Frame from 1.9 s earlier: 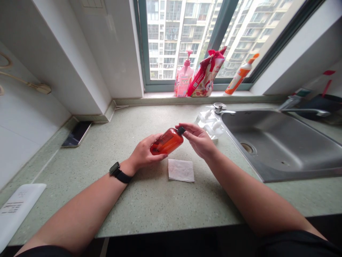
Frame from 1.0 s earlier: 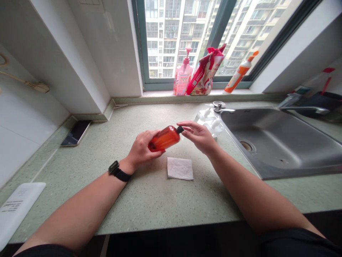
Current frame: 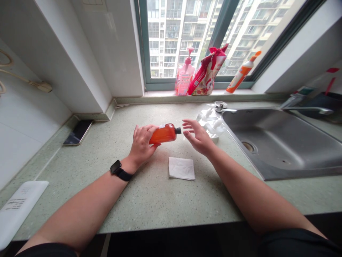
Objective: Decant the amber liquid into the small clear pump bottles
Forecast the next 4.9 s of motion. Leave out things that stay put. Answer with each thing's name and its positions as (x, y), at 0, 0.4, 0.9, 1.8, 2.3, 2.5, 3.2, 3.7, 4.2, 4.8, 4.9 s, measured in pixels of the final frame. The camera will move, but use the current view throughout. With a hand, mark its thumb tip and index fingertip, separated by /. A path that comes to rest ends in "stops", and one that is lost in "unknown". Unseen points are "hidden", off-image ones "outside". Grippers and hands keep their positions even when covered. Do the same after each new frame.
amber bottle: (162, 134) (162, 134) (166, 137) (194, 119) (193, 122) stops
black screw cap: (178, 131) (178, 131) (182, 131) (205, 109) (199, 110) stops
left hand: (158, 143)/(159, 128) (158, 142)/(159, 128) (164, 147)/(163, 130) (164, 148)/(164, 130) (163, 146)/(163, 130) (163, 146)/(163, 130) (148, 131)/(141, 143) (149, 134)/(139, 142) (152, 136)/(141, 145) stops
right hand: (183, 133)/(180, 126) (181, 137)/(179, 124) (181, 134)/(180, 133) (190, 124)/(200, 111) (189, 124)/(199, 112) (189, 124)/(199, 113) (185, 130)/(184, 137) (173, 141)/(180, 151) (174, 138)/(183, 148) (175, 138)/(182, 149) (174, 139)/(178, 147)

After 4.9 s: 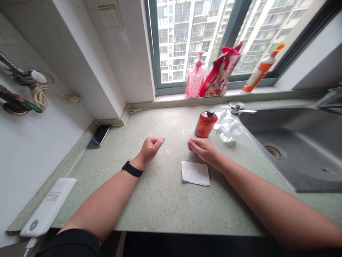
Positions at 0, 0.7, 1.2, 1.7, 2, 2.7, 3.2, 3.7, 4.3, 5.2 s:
amber bottle: (205, 125) (204, 124) (181, 141) (176, 140) (176, 141) (178, 143) (177, 141) (176, 141) (169, 135) (160, 134)
black screw cap: (211, 113) (209, 113) (194, 132) (194, 136) (195, 137) (195, 137) (194, 135) (193, 137) (200, 134) (203, 138)
left hand: (165, 138)/(153, 148) (167, 143)/(162, 153) (181, 158)/(174, 135) (173, 148)/(173, 133) (173, 149)/(174, 134) (177, 153)/(175, 136) (174, 151)/(174, 134) (172, 150)/(173, 134) (170, 145)/(164, 128) (166, 144)/(158, 132)
right hand: (187, 143)/(191, 151) (200, 128)/(210, 111) (184, 150)/(193, 124) (191, 138)/(190, 137) (191, 139)/(191, 140) (194, 139)/(191, 138) (196, 139)/(192, 134) (193, 138)/(193, 139) (199, 135)/(192, 133) (200, 141)/(198, 137)

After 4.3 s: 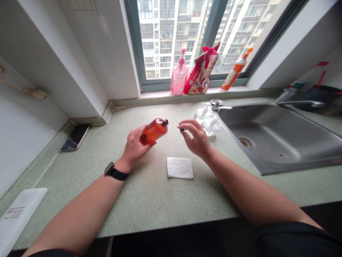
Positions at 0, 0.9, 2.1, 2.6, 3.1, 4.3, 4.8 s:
amber bottle: (154, 132) (145, 131) stops
black screw cap: (182, 129) (187, 134) (184, 136) stops
small clear square bottle: (209, 129) (209, 129) (202, 124) (167, 149) (164, 148) stops
white pump head with tube: (214, 121) (214, 121) (207, 115) (176, 143) stops
left hand: (155, 142)/(148, 126) (152, 141)/(143, 130) (161, 153)/(161, 148) (171, 161)/(166, 137) (170, 159)/(161, 141) stops
right hand: (182, 131)/(176, 129) (185, 137)/(182, 133) (198, 124)/(211, 103) (172, 159)/(168, 127) (168, 151)/(172, 141) (170, 147)/(175, 121) (169, 151)/(170, 128)

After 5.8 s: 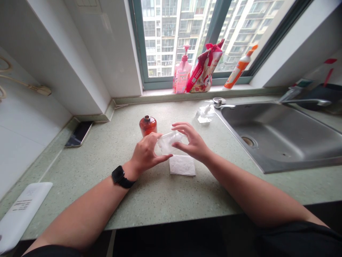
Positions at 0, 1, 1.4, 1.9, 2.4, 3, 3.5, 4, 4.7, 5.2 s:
small clear square bottle: (168, 143) (166, 143) (166, 144) (166, 144) (165, 144) (166, 143) (167, 144) (168, 144) (169, 141) (175, 134)
white pump head with tube: (178, 137) (180, 132) (188, 124) (191, 122) (190, 121) (195, 123) (203, 129) (202, 131) (200, 131) hidden
left hand: (173, 156)/(163, 138) (172, 155)/(163, 137) (173, 156)/(163, 138) (173, 156)/(163, 138) (172, 156)/(163, 137) (172, 154)/(161, 137) (172, 155)/(162, 138) (172, 155)/(163, 138) (172, 156)/(161, 135) (162, 150)/(151, 124)
right hand: (171, 145)/(171, 132) (177, 139)/(176, 125) (187, 129)/(186, 119) (189, 125)/(189, 116) (188, 125)/(187, 117) (194, 128)/(191, 124) (202, 132)/(201, 131) (202, 134)/(200, 132) (176, 156)/(168, 131) (176, 147)/(172, 127)

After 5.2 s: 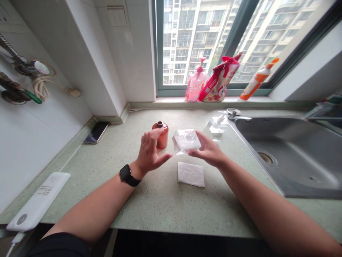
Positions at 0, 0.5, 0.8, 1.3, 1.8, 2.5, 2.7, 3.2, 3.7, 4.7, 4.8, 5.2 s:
amber bottle: (161, 136) (160, 135) (162, 135) (171, 141) (171, 143) (173, 142) (174, 142) stops
small clear square bottle: (186, 141) (195, 130) (195, 129) (195, 129) (195, 131) (196, 130) stops
left hand: (173, 156)/(164, 130) (164, 142)/(157, 126) (166, 143)/(158, 127) (174, 152)/(168, 133) (175, 153)/(169, 134) (177, 152)/(170, 134) (178, 153)/(170, 134) (179, 153)/(171, 133) stops
right hand: (187, 154)/(184, 135) (192, 140)/(194, 126) (192, 138)/(196, 124) (193, 138)/(200, 120) (195, 139)/(198, 121) (199, 138)/(200, 120) (201, 138)/(201, 119) (201, 137)/(203, 118) stops

